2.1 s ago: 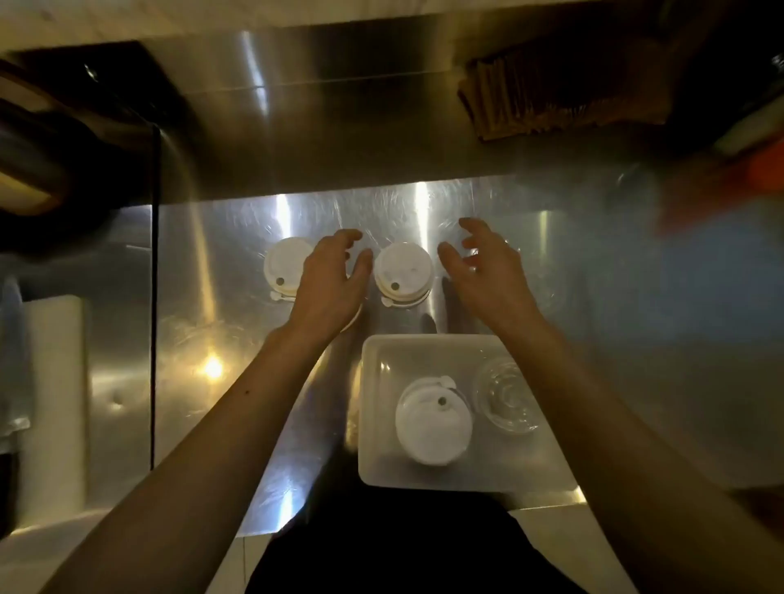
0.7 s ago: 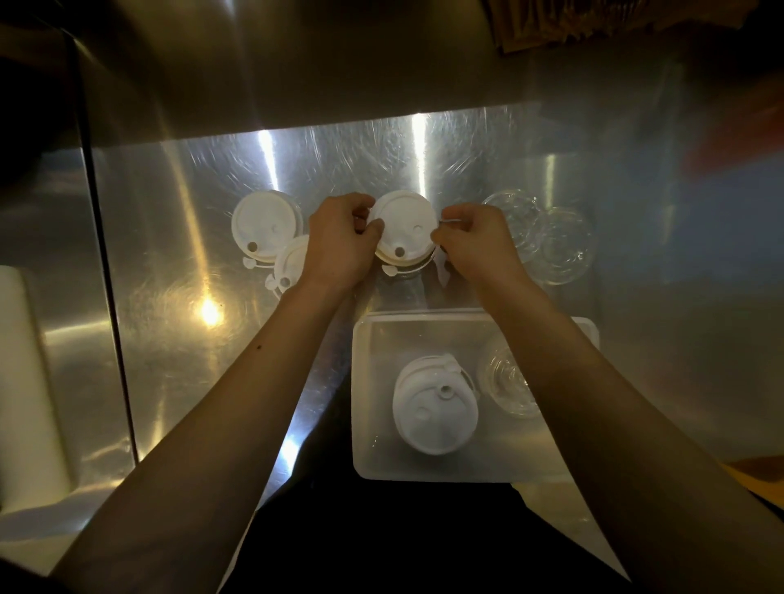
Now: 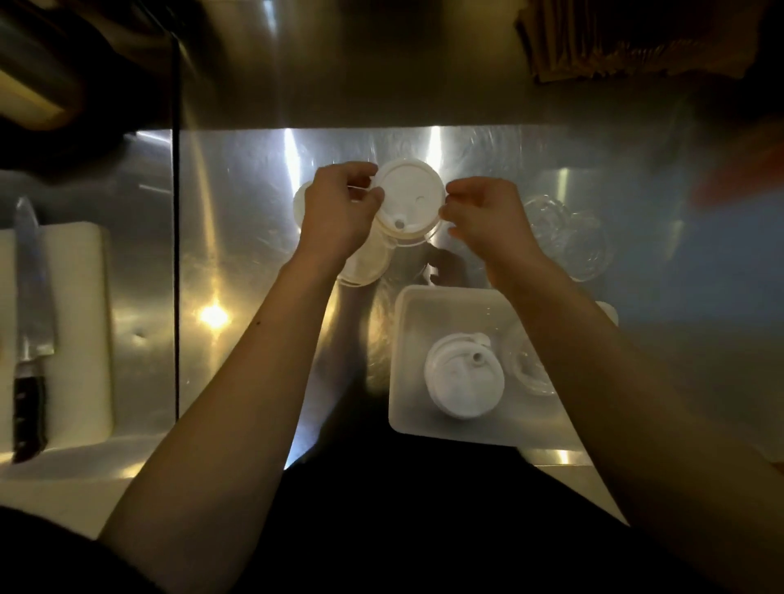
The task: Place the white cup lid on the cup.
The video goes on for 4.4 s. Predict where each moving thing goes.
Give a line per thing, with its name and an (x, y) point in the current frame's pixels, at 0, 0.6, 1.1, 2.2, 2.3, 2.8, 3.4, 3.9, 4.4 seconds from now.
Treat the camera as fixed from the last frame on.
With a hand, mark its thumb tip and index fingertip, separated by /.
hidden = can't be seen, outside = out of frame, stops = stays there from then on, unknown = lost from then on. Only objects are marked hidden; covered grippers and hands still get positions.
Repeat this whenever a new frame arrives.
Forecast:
white cup lid: (409, 196) (364, 219) (361, 235) (361, 253) (362, 252) (362, 252) (359, 250) (355, 245) (341, 264)
white cup lid: (364, 256) (364, 256) (364, 256) hidden hidden hidden hidden (361, 268) (350, 287)
left hand: (378, 185)/(371, 163) (336, 213)/(327, 191) (330, 236)/(328, 214) (344, 274)/(333, 237) (347, 278)/(333, 240) (349, 278)/(337, 238) (349, 274)/(331, 235) (332, 252)/(322, 229) (305, 256)/(311, 251)
right hand: (436, 210)/(442, 192) (398, 233)/(406, 208) (390, 243)/(395, 215) (390, 254)/(395, 244) (390, 255)/(395, 246) (387, 257)/(388, 243) (390, 246)/(386, 230) (386, 222)/(390, 210) (362, 230)/(370, 217)

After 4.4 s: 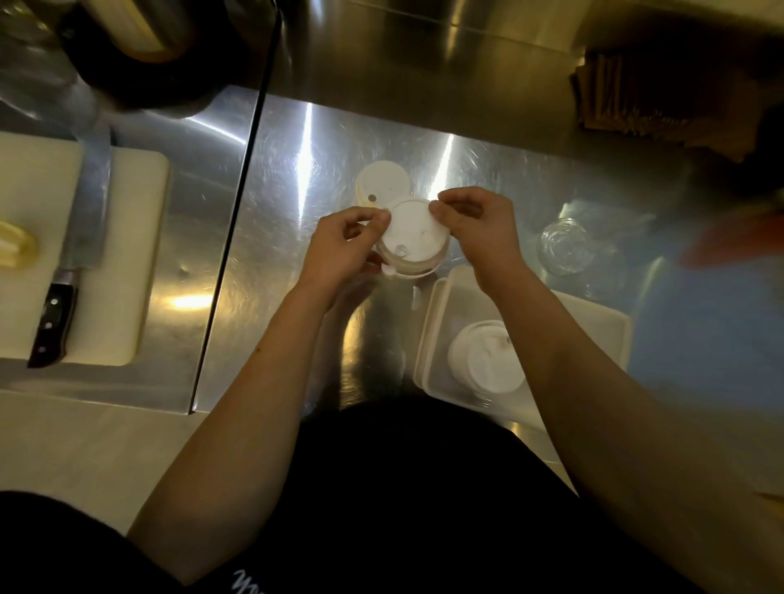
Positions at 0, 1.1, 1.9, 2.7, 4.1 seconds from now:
white cup lid: (413, 230) (390, 187) (383, 182) (381, 181) (384, 186)
left hand: (384, 215)/(383, 215) (364, 179)/(359, 176) (360, 171)/(365, 174) (356, 167)/(354, 160) (363, 169)/(355, 159)
right hand: (435, 206)/(440, 198) (413, 197)/(420, 191) (404, 189)/(411, 186) (395, 194)/(406, 189) (392, 197)/(411, 189)

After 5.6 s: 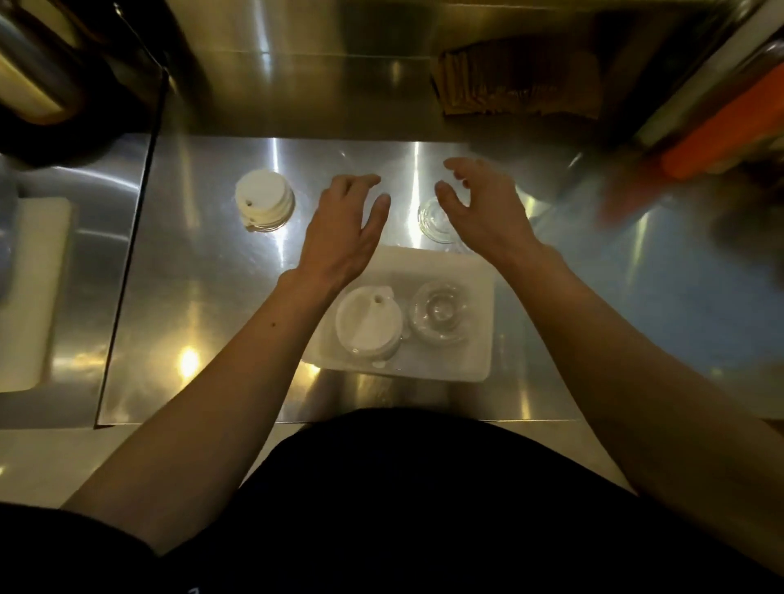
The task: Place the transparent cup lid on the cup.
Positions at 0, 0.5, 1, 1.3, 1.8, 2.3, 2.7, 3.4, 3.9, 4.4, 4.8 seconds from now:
transparent cup lid: (439, 219) (439, 219) (439, 219) (439, 219) (452, 217) (451, 221) (455, 218) (445, 220) stops
transparent cup lid: (478, 232) (478, 232) (478, 232) (478, 232) (478, 232) (476, 234) (461, 230) (447, 223) stops
left hand: (389, 196)/(381, 179) (469, 194)/(452, 176) (463, 211)/(456, 194) (460, 220)/(454, 199) (458, 229)/(468, 220) (464, 216)/(454, 201) (454, 210)/(438, 191) (437, 217)/(424, 201) (431, 223)/(421, 204) (435, 222)/(421, 204) (416, 212)/(420, 207)
right hand: (441, 182)/(448, 164) (521, 182)/(524, 163) (515, 203)/(521, 186) (512, 215)/(519, 198) (506, 231)/(513, 223) (501, 225)/(507, 218) (487, 215)/(492, 206) (476, 213)/(477, 205) (472, 219)/(472, 210) (473, 222)/(473, 222) (469, 215)/(466, 221)

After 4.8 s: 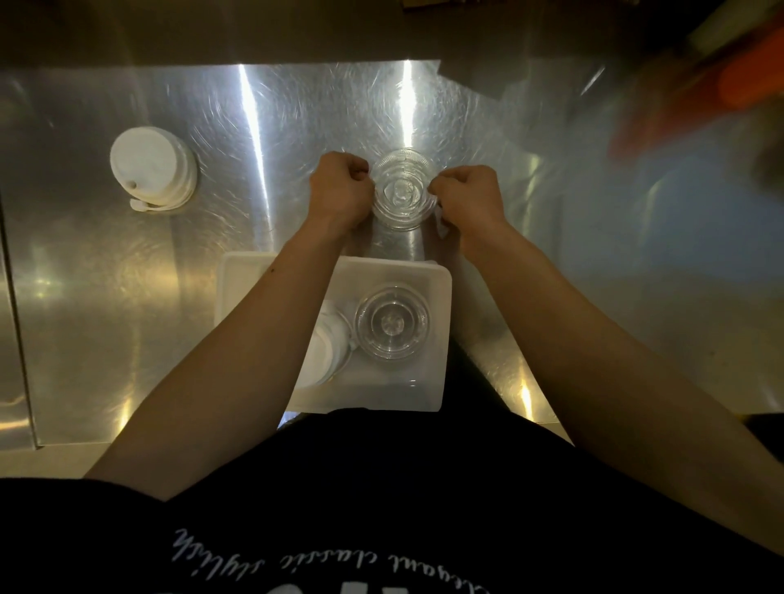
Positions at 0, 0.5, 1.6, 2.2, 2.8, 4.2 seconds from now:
transparent cup lid: (403, 186) (402, 173) (403, 275) (377, 328) (380, 332) (385, 334)
transparent cup lid: (403, 196) (402, 183) (403, 272) hidden hidden hidden
left hand: (362, 184)/(370, 172) (364, 175)/(362, 158) (355, 277)/(347, 249) (338, 300)/(344, 281) (346, 288)/(369, 271) (360, 302)/(379, 276)
right hand: (430, 193)/(427, 197) (442, 188)/(438, 166) (453, 271)/(453, 247) (428, 339)/(420, 326) (388, 367)/(408, 341) (390, 368)/(422, 340)

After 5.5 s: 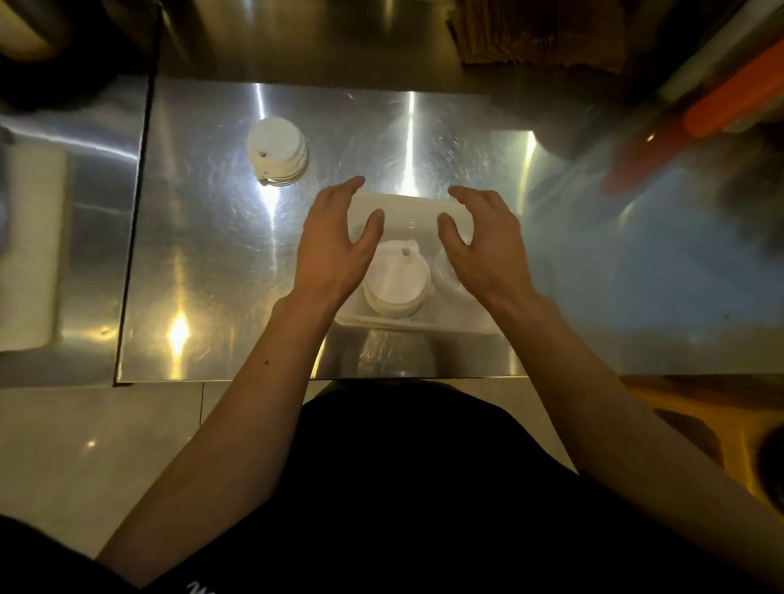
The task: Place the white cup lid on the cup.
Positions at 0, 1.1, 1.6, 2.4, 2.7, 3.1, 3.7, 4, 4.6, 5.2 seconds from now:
white cup lid: (274, 141) (274, 141) (274, 141) (274, 140) (273, 140) (267, 142) (256, 135) (263, 141) (335, 156) (388, 190)
left hand: (378, 208)/(361, 176) (257, 161)/(234, 142) (252, 147)/(235, 136) (251, 144)/(254, 157) (251, 144)/(256, 156) (243, 141)/(240, 140) (230, 140)/(227, 138) (234, 146)/(228, 139) (305, 162)/(295, 151) (364, 202)/(348, 187)
right hand: (442, 214)/(450, 189) (311, 141)/(314, 109) (289, 138)/(301, 114) (293, 142)/(307, 135) (295, 146)/(304, 145) (294, 152)/(291, 153) (285, 145)/(279, 132) (293, 148)/(294, 137) (366, 161)/(371, 145) (420, 191)/(419, 170)

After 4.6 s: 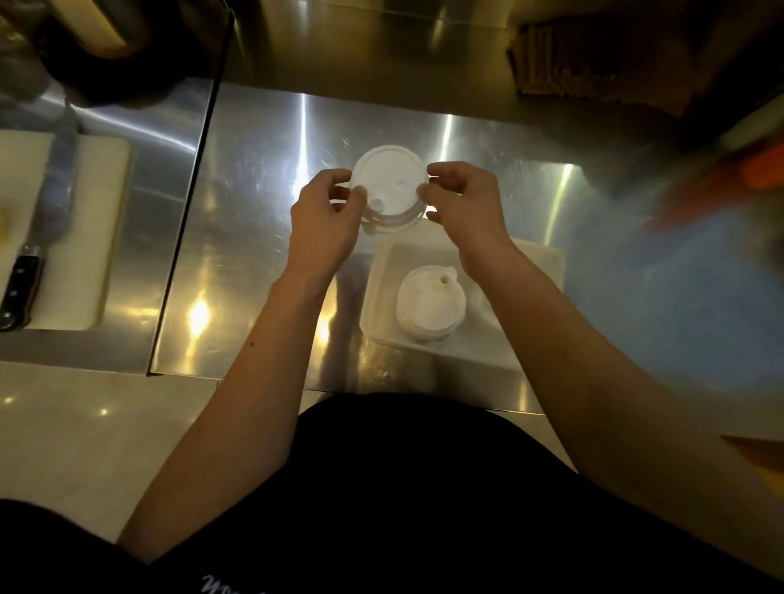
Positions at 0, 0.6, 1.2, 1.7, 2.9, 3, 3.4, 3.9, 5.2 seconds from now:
white cup lid: (390, 181) (439, 220) (434, 237) (437, 255) (436, 289) (436, 291) (438, 293) stops
left hand: (362, 186)/(352, 173) (415, 232)/(400, 214) (401, 226)/(399, 220) (405, 239)/(400, 237) (414, 280)/(414, 271) (414, 282)/(415, 273) (415, 287)/(418, 276) (417, 291)/(419, 281) (416, 287)/(416, 267)
right hand: (419, 189)/(425, 173) (470, 224)/(471, 203) (467, 234)/(469, 216) (467, 257)/(469, 243) (459, 294)/(460, 280) (458, 296)/(460, 280) (459, 298)/(461, 281) (457, 303)/(463, 285) (447, 311)/(463, 296)

